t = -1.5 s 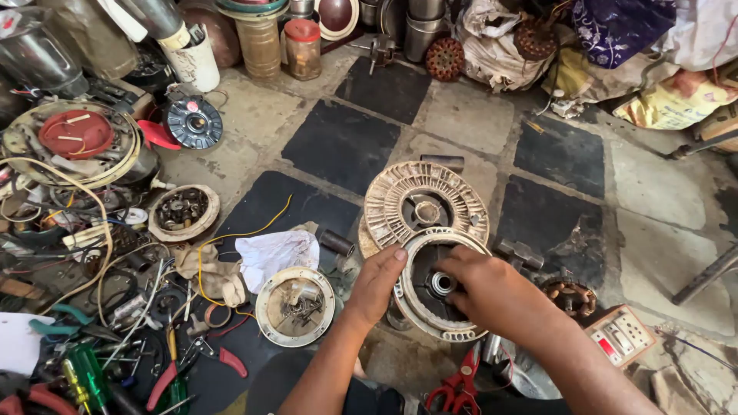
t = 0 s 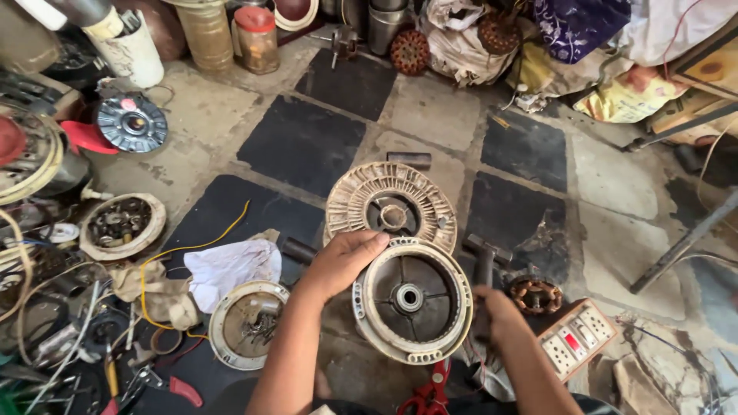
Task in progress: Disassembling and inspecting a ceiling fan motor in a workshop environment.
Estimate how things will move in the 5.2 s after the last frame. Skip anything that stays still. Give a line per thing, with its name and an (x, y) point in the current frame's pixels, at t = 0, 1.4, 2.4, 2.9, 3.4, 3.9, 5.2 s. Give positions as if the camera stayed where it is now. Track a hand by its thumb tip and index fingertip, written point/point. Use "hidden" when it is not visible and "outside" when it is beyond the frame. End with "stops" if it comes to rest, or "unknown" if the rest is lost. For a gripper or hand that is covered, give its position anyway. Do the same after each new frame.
steel hammer: (484, 280) (476, 322) (486, 316) (491, 313) (549, 295) (483, 283) (478, 303)
right hand: (471, 288)/(468, 295) (494, 392)/(510, 337) (503, 392)/(521, 336) (503, 387)/(521, 337) (513, 371)/(538, 337) (460, 317)/(477, 300) (389, 339)/(421, 301)

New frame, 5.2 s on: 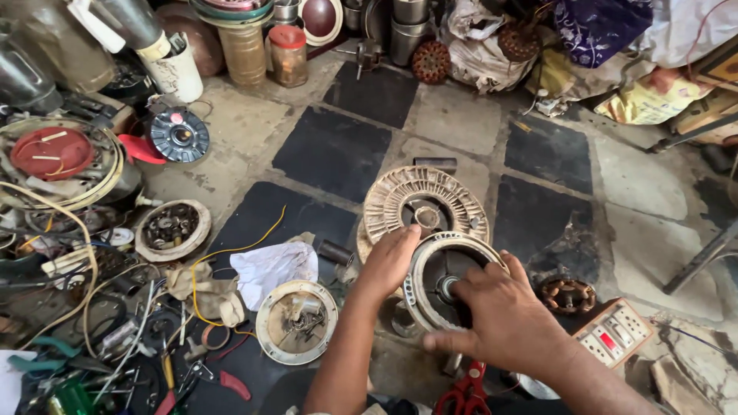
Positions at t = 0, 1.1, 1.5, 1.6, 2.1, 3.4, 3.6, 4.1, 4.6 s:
cream fan motor housing with bearing: (452, 284) (559, 382) (527, 325) (515, 315) (389, 200) (421, 232) stops
copper-wound stator with shaft: (567, 295) (567, 295) (567, 295) (567, 295) (562, 295) (577, 335) (588, 383) outside (551, 397)
left hand: (414, 227)/(425, 235) (567, 380)/(522, 309) outside/(516, 321) (524, 350)/(502, 291) (353, 199)/(364, 183) (513, 329)/(510, 302) (570, 409)/(570, 321) outside/(531, 397) (522, 360)/(517, 341)
right hand: (432, 331)/(460, 297) (628, 375)/(566, 360) (564, 324)/(503, 298) (546, 311)/(491, 287) (552, 279)/(605, 280) (582, 373)/(643, 290) (616, 406)/(644, 337) unknown

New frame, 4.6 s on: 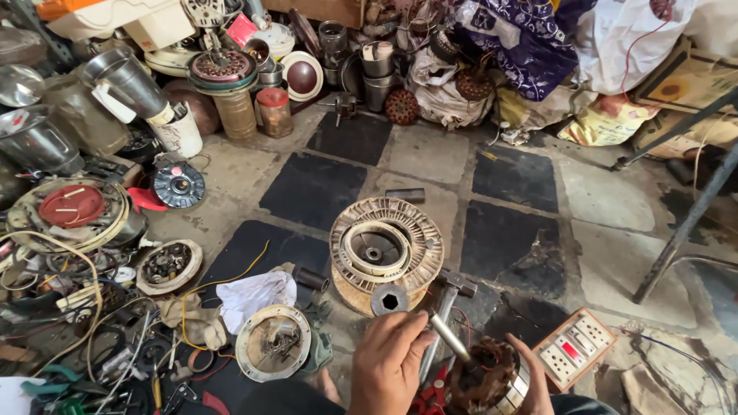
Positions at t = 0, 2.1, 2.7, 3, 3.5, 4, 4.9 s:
cream fan motor housing with bearing: (376, 248) (376, 248) (366, 243) (353, 198) (379, 203) stops
copper-wound stator with shaft: (487, 376) (521, 352) (512, 333) (491, 286) (450, 253) (450, 251) (447, 259)
left hand: (430, 332)/(422, 316) (272, 305)/(254, 293) (357, 245)/(351, 245) (354, 225)/(338, 208) (380, 238)/(363, 205) stops

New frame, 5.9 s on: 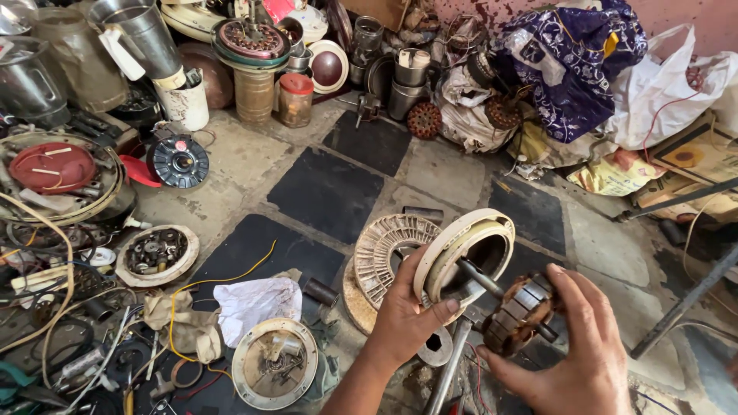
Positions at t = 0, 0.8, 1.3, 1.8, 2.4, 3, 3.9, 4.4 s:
cream fan motor housing with bearing: (464, 261) (474, 284) (470, 326) (454, 320) (447, 338) (451, 338) (448, 333) (464, 332)
copper-wound stator with shaft: (520, 315) (504, 297) (479, 290) (463, 291) (454, 316) (451, 329) (454, 328) (469, 326)
left hand: (456, 304)/(438, 245) (458, 307)/(449, 259) (435, 274)/(450, 279) (427, 274)/(437, 287) (418, 295)/(421, 309) (481, 372)/(449, 281) (477, 373)/(451, 286) (493, 385)/(460, 295)
right hand: (488, 350)/(549, 264) (485, 340)/(516, 236) (526, 281)/(483, 278) (506, 286)/(468, 284) (495, 315)/(460, 306) (501, 342)/(469, 336) (422, 333)/(438, 299) (460, 384)/(463, 365)

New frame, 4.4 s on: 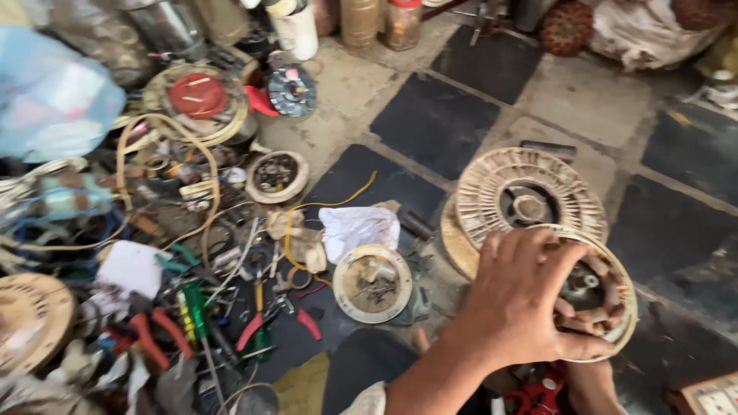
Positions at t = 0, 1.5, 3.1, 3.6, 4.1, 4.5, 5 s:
cream fan motor housing with bearing: (577, 295) (557, 305) stops
copper-wound stator with shaft: (586, 290) (568, 297) stops
cream round motor cover: (371, 284) (320, 217) (284, 263) (414, 332) outside outside outside
dark wiping rag: hidden hidden hidden (540, 406) (656, 407) outside (712, 392)
bunch of screws and small metal parts: (378, 285) (327, 230) (366, 243) stops
left hand: (609, 362)/(581, 253) (315, 237)/(304, 232) (270, 281)/(261, 262) (366, 351)/(365, 294) outside/(590, 372) outside (716, 414)/(690, 334)
right hand: (559, 348)/(566, 330) (554, 360)/(555, 355) (447, 346)/(445, 325) outside/(693, 413) outside (665, 384)/(674, 386) (698, 396)/(718, 374)

